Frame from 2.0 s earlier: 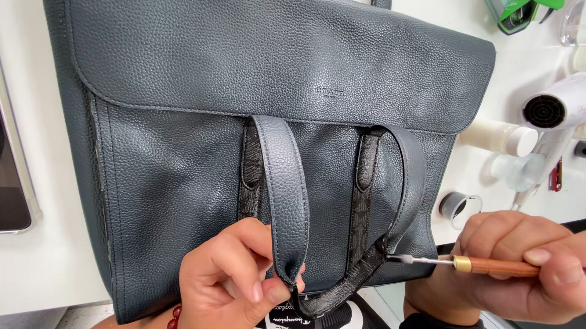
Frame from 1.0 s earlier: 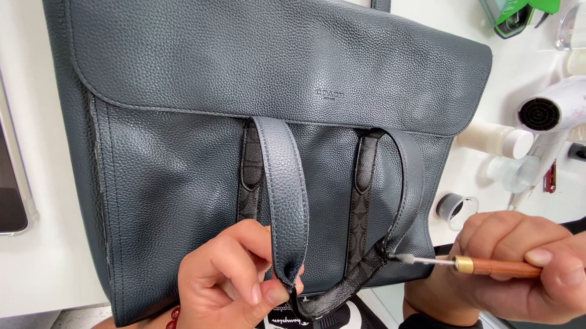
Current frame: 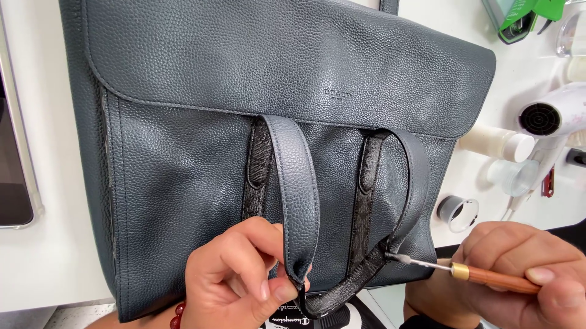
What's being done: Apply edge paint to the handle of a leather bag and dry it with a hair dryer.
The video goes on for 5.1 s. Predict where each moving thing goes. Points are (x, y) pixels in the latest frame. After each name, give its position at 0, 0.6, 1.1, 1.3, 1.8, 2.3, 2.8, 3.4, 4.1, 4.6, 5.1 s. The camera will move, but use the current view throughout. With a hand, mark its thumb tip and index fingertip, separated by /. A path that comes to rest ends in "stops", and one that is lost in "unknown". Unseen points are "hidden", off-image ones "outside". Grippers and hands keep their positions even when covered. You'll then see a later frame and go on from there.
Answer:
wooden-handled edge paint applicator: (483, 276) (484, 275) (478, 285) (476, 295) (479, 296) (471, 292) (471, 279) (483, 281) (478, 287) (481, 279) (485, 278)
dark leather bag handle: (335, 296) (333, 296) (329, 287) (328, 285) (329, 283) (326, 285) (326, 287) (327, 289) (329, 285) (333, 283) (331, 287)
left hand: (292, 287)/(262, 290) (295, 292)/(258, 293) (294, 289)/(256, 295) stops
right hand: (561, 284)/(534, 274) (464, 277)/(535, 287) (539, 288)/(527, 290) (542, 290)/(509, 303) (541, 288)/(514, 304) (529, 294)/(518, 292) (529, 291)/(528, 297) (472, 279)/(533, 277) (469, 281)/(536, 290) (476, 282)/(530, 279) (549, 278)/(536, 281)

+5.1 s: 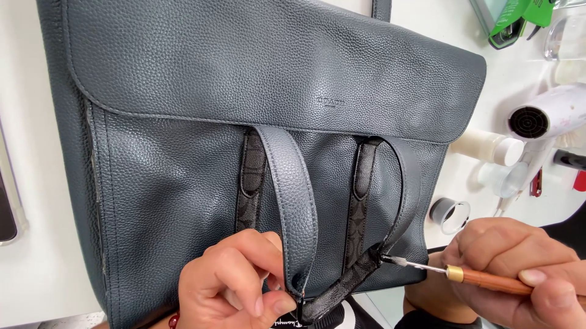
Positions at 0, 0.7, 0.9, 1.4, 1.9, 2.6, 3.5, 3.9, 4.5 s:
wooden-handled edge paint applicator: (478, 279) (485, 270) (475, 283) (484, 286) (495, 284) (495, 301) (485, 307) (484, 316) (508, 296)
dark leather bag handle: (332, 295) (327, 295) (329, 293) (330, 292) (334, 288) (336, 284) (339, 270) stops
left hand: (293, 302)/(255, 304) (291, 302)/(251, 306) (293, 300)/(252, 306) (293, 299)/(256, 304) (299, 297)/(261, 302) (302, 298)/(267, 302) (308, 298)/(264, 301) (306, 301)/(262, 303) (301, 300)/(260, 302)
right hand: (538, 278)/(526, 281) (461, 260)/(530, 268) (443, 266)/(519, 281) (450, 268)/(522, 281) (509, 269)/(523, 277) (533, 305)/(521, 308) (506, 326)/(517, 318) (476, 308)/(506, 320) (520, 296)/(563, 300)

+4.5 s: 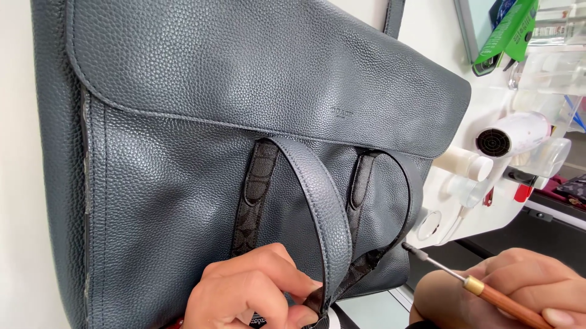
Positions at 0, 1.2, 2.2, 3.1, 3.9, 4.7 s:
wooden-handled edge paint applicator: (494, 297) (502, 276) (487, 289) (516, 256) (495, 312) (449, 314)
dark leather bag handle: (348, 281) (352, 279) (354, 278) (356, 278) (360, 268) (356, 272)
left hand: (313, 315)/(272, 320) (310, 313)/(272, 322) (316, 313)/(277, 318) (317, 313)/(279, 318) (320, 309)/(281, 312) (320, 310)/(284, 311)
right hand: (506, 296)/(538, 298) (560, 291)/(554, 294) (526, 299)/(521, 304) outside/(571, 266) (479, 302)/(506, 310) outside/(486, 320)

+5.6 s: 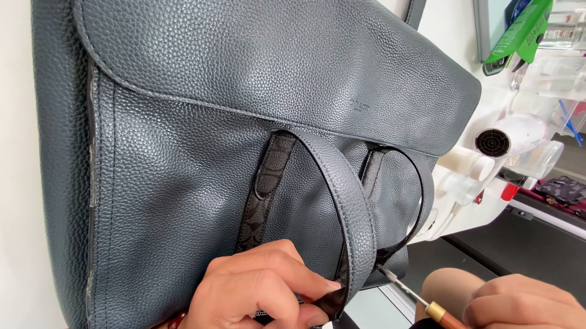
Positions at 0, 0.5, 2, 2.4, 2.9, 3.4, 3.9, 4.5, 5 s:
wooden-handled edge paint applicator: (450, 322) (503, 289) (503, 270) (521, 278) (493, 272) (469, 262) (468, 268) (447, 292) (431, 281)
dark leather bag handle: (361, 279) (361, 275) (362, 280) (352, 317) (389, 323) outside outside outside outside
left hand: (324, 318)/(285, 320) (319, 315)/(282, 322) (317, 319)/(283, 325) (306, 309)/(277, 315) (353, 288)/(332, 292) (371, 308)/(365, 318) outside outside outside
right hand: outside (556, 293)/(549, 300) (578, 292)/(558, 284) (585, 291)/(547, 287) (527, 283)/(506, 282) (495, 270)/(474, 273) (486, 277)/(470, 282) (456, 308)/(444, 307) (436, 300)/(425, 296)

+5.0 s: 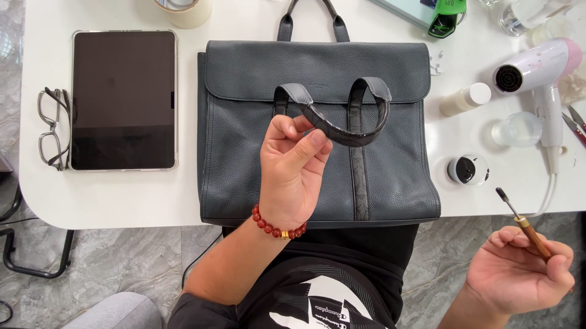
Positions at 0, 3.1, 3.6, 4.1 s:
wooden-handled edge paint applicator: (533, 236) hidden (407, 225) (551, 188)
dark leather bag handle: (348, 138) (308, 206) (325, 207) (259, 214)
left hand: (314, 135)/(293, 133) (272, 204)/(247, 173) (294, 209)/(278, 161) (243, 200)/(237, 172)

